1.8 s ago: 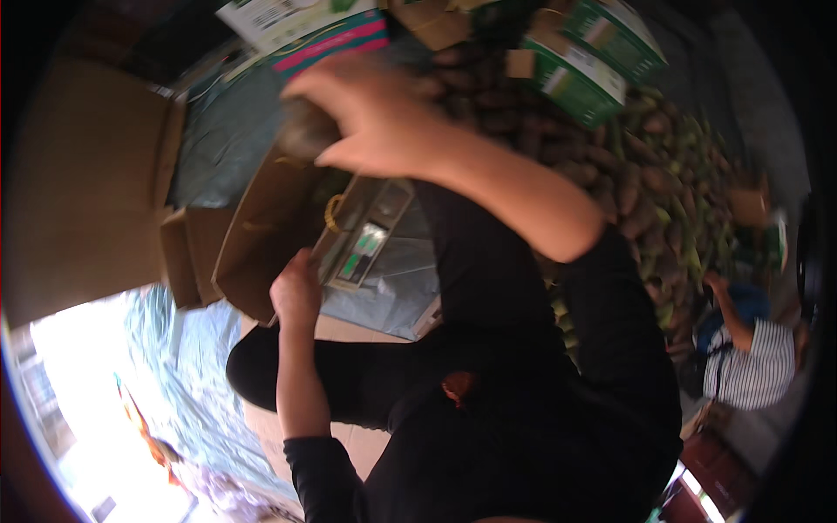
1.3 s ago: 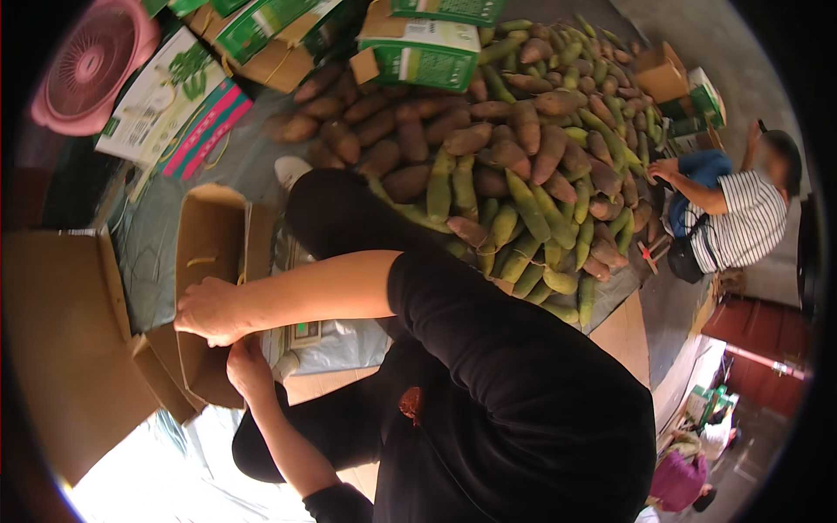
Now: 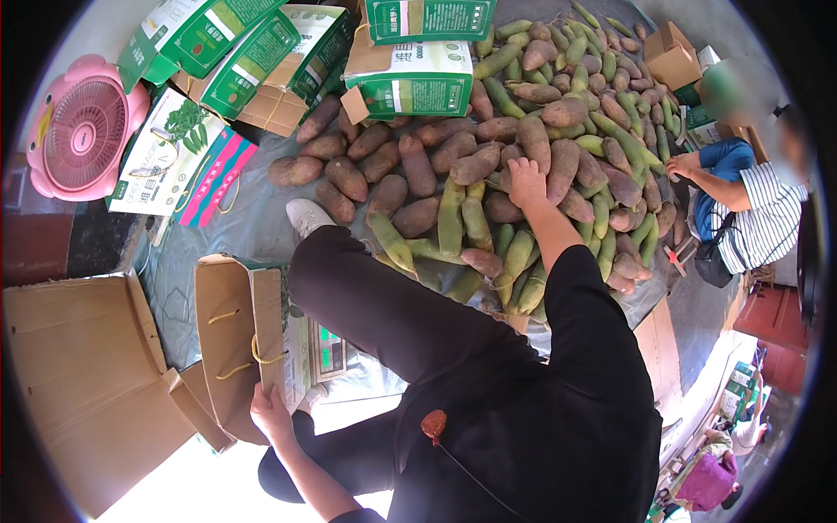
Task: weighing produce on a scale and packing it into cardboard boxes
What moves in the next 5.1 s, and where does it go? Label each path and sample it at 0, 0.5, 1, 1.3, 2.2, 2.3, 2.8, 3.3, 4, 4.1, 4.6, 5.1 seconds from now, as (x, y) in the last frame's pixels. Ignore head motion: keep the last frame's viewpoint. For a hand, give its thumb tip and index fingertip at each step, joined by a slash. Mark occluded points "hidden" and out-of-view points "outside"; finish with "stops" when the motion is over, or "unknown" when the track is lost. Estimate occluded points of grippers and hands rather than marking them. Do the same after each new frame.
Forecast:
purple radish: (534, 141) (534, 141) (454, 144) (265, 174) (255, 341) (255, 341) (255, 341) (255, 341) (255, 341) (255, 341) (255, 341) hidden
green radish: (543, 223) (543, 223) (543, 223) (543, 223) (543, 223) (543, 223) (543, 223) (537, 226) (497, 227) (499, 223) (475, 216) (218, 230)
left hand: (273, 389)/(270, 383) (274, 389)/(270, 383) (287, 383)/(283, 377) (294, 380)/(290, 378) (280, 382)/(274, 378) (280, 382)/(274, 377) (275, 384)/(270, 378) (273, 383)/(266, 380) (273, 385)/(268, 381) (275, 386)/(270, 382) (222, 428)/(208, 420) (275, 401)/(256, 384)
right hand: (516, 184)/(512, 169) (513, 194)/(506, 188) (460, 162)/(456, 120) (265, 227)/(213, 173) (235, 317)/(212, 294) (298, 227)/(284, 200) (560, 229)/(568, 224) (542, 255)/(555, 250) (515, 234)/(498, 223) (505, 239)/(490, 236) (503, 229)/(485, 207) (247, 274)/(205, 208)

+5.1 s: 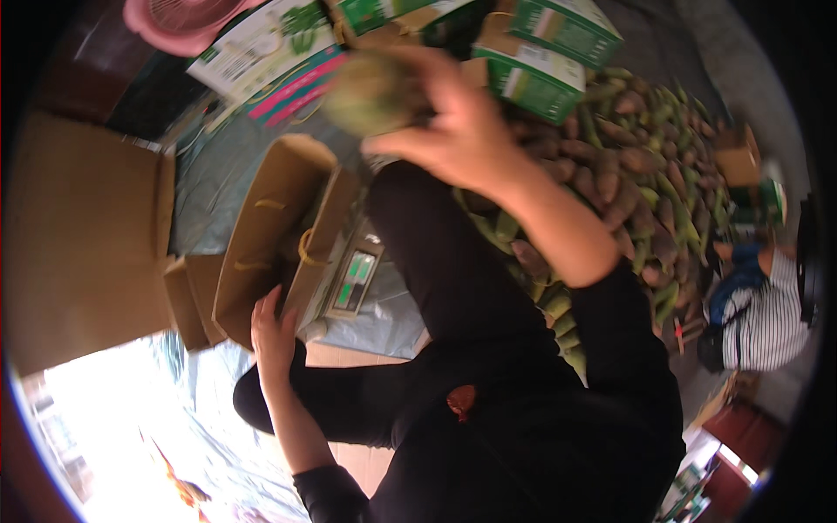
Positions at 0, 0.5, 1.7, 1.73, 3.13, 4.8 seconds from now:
green radish: (606, 259) (606, 259) (615, 252) (620, 251) (303, 220) (303, 220)
left hand: (289, 313)/(277, 289) (286, 309)/(284, 297) (225, 324)/(230, 318) (251, 313)/(254, 307) (286, 317)/(272, 303) (251, 344)/(235, 336)
right hand: (376, 146)/(380, 64) (273, 193)/(284, 153) (598, 272)/(603, 264) (605, 273)/(610, 264) (588, 283)/(602, 276) (302, 211)/(296, 204)

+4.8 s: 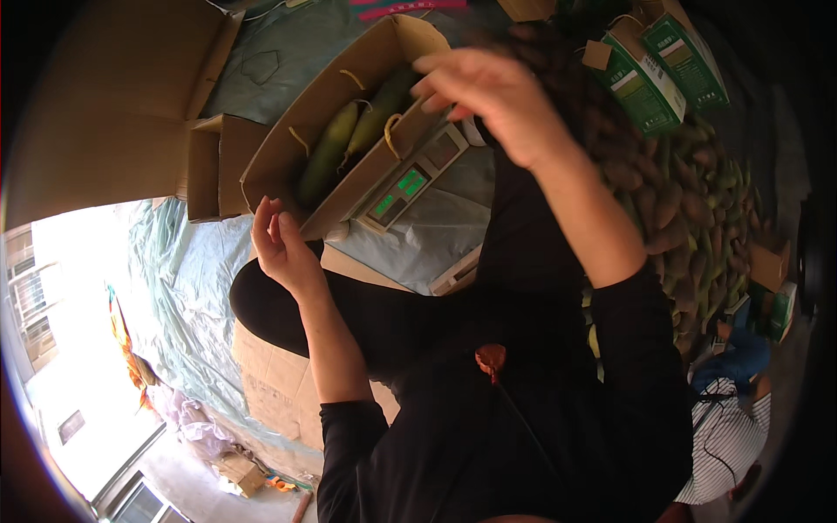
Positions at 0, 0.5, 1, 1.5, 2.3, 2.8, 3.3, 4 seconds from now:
green and white cardboard box with yellow handles: (351, 128) (351, 128) (351, 128) (351, 128) (351, 128) (351, 128) (344, 138) (365, 112)
small purple radish: (589, 241) (589, 241) (589, 241) (589, 241) (609, 210) outside hidden hidden
left hand: (282, 211)/(265, 197) (303, 186)/(292, 171) (333, 164)/(321, 140) (333, 166)/(320, 144) (371, 198)/(358, 161) (361, 196)/(351, 164) (343, 188)/(336, 162) (370, 164)/(367, 147)
right hand: (437, 76)/(419, 71) (632, 232)/(632, 231) (615, 243)/(617, 246) (597, 238)/(603, 235) (598, 219)/(615, 205) (448, 33)/outside (416, 80)/(423, 58) (593, 210)/(595, 204)

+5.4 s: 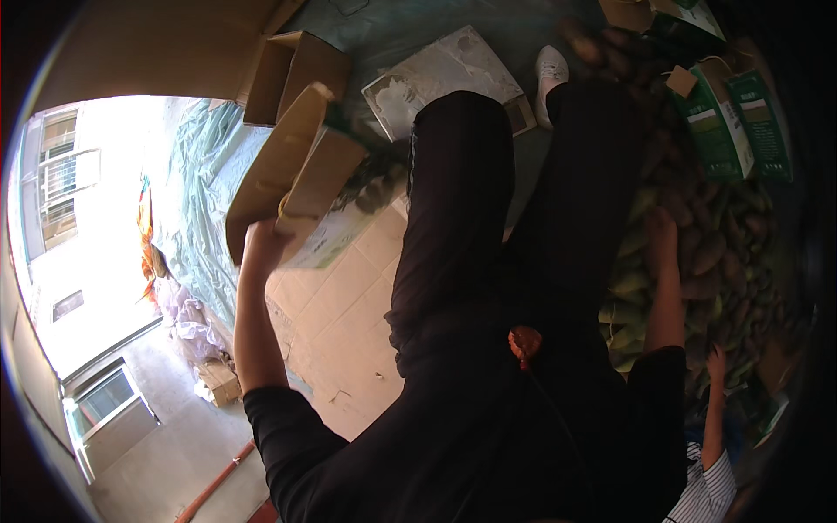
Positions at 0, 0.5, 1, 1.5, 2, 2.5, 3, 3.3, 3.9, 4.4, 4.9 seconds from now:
green and white cardboard box with yellow handles: (307, 180) (320, 375) hidden hidden hidden hidden hidden hidden hidden hidden hidden
green and white cardboard box with yellow handles: (758, 120) (758, 120) (758, 120) (758, 120) (767, 112) (764, 108) (778, 151) (775, 172) (753, 177) outside (422, 47)
left hand: (292, 236)/(287, 226) (309, 368)/(308, 363) (314, 326)/(313, 319) (299, 267)/(295, 257) (301, 194)/(297, 183) (301, 169)/(295, 157) (324, 121)/(321, 104) (503, 67)/(511, 46) (746, 164)/(740, 155) outside (353, 93)/(359, 76)
right hand: (648, 220)/(650, 209) (617, 201)/(619, 192) (625, 200)/(627, 194) (679, 160)/(682, 157) (726, 87)/(726, 70) (739, 97)/(738, 100) (763, 191)/(764, 193) (745, 232)/(749, 230) (670, 237)/(676, 233) (645, 221)/(652, 201) (669, 259)/(676, 250)

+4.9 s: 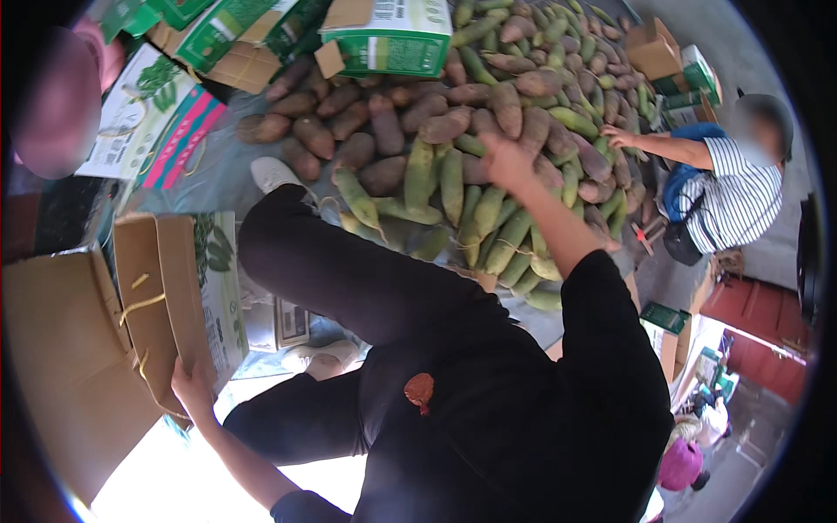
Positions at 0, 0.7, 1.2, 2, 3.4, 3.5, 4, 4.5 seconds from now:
green and white cardboard box with yellow handles: (180, 307) (205, 315) (207, 313) (206, 307) (207, 305) stops
green radish: (452, 184) (452, 184) (452, 184) (440, 162) (201, 242) stops
green radish: (418, 174) (418, 174) (418, 174) (418, 174) (418, 174) (418, 174) (420, 190) (386, 151)
left hand: (195, 365)/(186, 350) (226, 371)/(218, 360) (228, 353)/(213, 336) (242, 342)/(236, 332) (228, 332)/(221, 328) (230, 331)/(222, 326) (241, 336)/(233, 332) (245, 336)/(239, 329)
right hand: (488, 159)/(484, 146) (489, 202)/(493, 194) (454, 175)/(468, 158) (441, 156)/(450, 133) (291, 111)/(288, 98) (371, 120)/(363, 112) (423, 181)/(412, 181) (403, 163)/(384, 134)

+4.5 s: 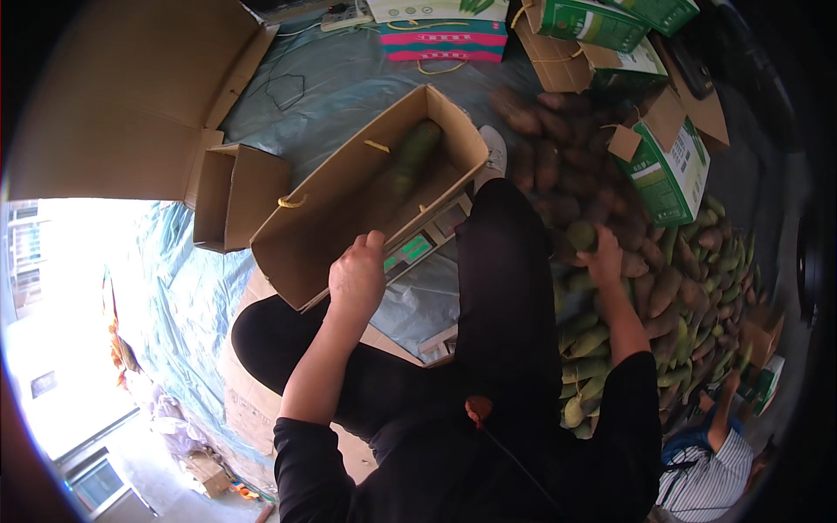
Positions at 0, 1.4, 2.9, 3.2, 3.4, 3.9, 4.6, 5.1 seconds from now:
green radish: (581, 237) (367, 228) (367, 228) (367, 228) (367, 228) (367, 228) hidden hidden
long green radish: hidden hidden (584, 343) (584, 342) (592, 336) (618, 240) (366, 196) (366, 196)
left hand: (372, 257)/(374, 248) (386, 259)/(385, 258) outside outside outside outside (401, 311)/(411, 291) (373, 270)/(373, 237)
right hand: (582, 257)/(595, 227) (412, 192)/(410, 184) (580, 337)/(589, 342) (584, 340)/(587, 342) (590, 345)/(589, 345) (632, 282)/(639, 249) (359, 196)/(344, 160) (611, 260)/(615, 248)

